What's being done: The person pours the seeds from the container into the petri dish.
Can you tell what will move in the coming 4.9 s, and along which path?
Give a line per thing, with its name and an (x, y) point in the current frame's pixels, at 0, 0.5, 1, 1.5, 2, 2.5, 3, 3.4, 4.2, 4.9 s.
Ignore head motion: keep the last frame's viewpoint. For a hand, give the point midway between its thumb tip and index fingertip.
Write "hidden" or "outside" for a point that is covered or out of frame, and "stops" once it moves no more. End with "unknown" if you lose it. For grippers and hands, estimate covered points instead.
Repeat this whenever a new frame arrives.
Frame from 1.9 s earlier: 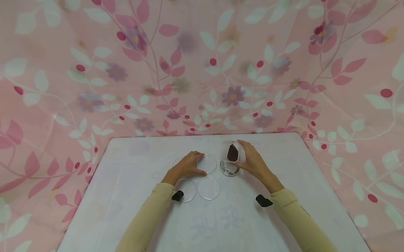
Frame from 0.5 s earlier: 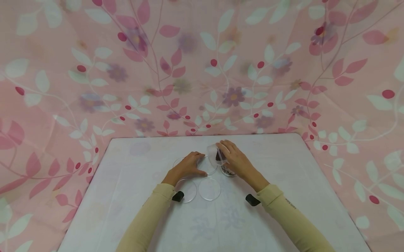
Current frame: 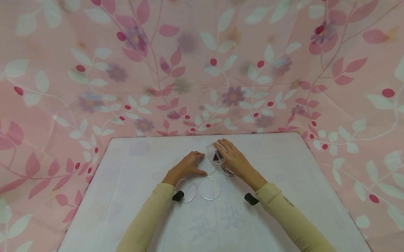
clear plastic seed container: (215, 154) (214, 154) (214, 153) (214, 153) (216, 154) (219, 154) (225, 151) (242, 150) (259, 154) (260, 162)
right hand: (218, 154) (218, 153) (217, 152) (217, 152) (219, 153) (223, 153) (228, 152) (243, 151) (261, 155) (263, 161)

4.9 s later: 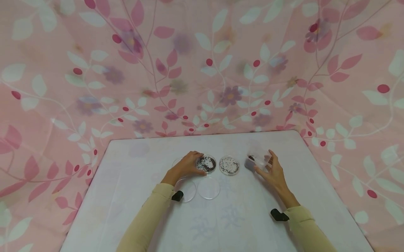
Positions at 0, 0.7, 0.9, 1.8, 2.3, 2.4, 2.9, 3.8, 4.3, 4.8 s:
right hand: (262, 160) (261, 162) (261, 162) (262, 160) (247, 158) (241, 160) (211, 182) (207, 189) unknown

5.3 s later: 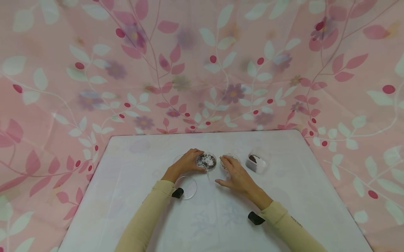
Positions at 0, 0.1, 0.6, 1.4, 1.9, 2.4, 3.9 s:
clear petri dish lid: (218, 171) (219, 167) (226, 158) (221, 156) (219, 156) (213, 157) (204, 163)
left hand: (204, 163) (204, 163) (203, 163) (203, 163) (203, 163) (203, 163) (196, 163)
right hand: (217, 170) (218, 166) (220, 157) (215, 155) (214, 156) (209, 157) (196, 164)

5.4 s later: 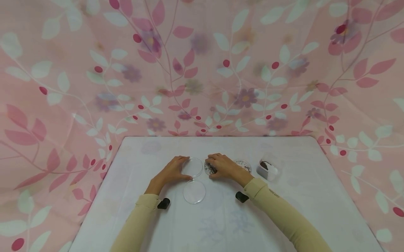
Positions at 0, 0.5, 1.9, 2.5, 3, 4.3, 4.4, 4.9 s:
clear plastic seed container: (270, 167) (270, 167) (270, 167) (270, 167) (271, 167) (270, 166) (268, 164) (252, 156)
right hand: (206, 169) (206, 169) (264, 158) (275, 168) (274, 169) (272, 166) (270, 164) (252, 155)

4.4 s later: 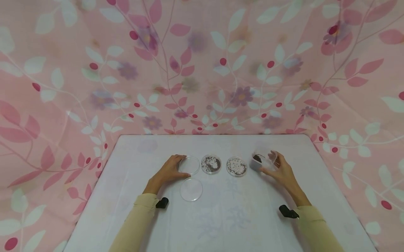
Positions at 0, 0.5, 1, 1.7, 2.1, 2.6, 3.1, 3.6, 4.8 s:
clear plastic seed container: (263, 161) (248, 153) (228, 148) (207, 151) (199, 154) stops
right hand: (266, 161) (247, 152) (227, 149) (208, 151) (200, 154) (196, 154) (195, 152) stops

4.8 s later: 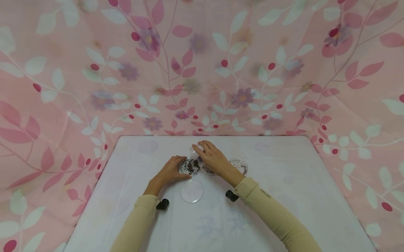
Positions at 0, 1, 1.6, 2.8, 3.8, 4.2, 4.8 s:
clear plastic seed container: (198, 154) (202, 154) (208, 152) (237, 150) (265, 164) stops
right hand: (196, 151) (203, 153) (209, 152) (238, 151) (269, 165) (270, 167) (271, 167)

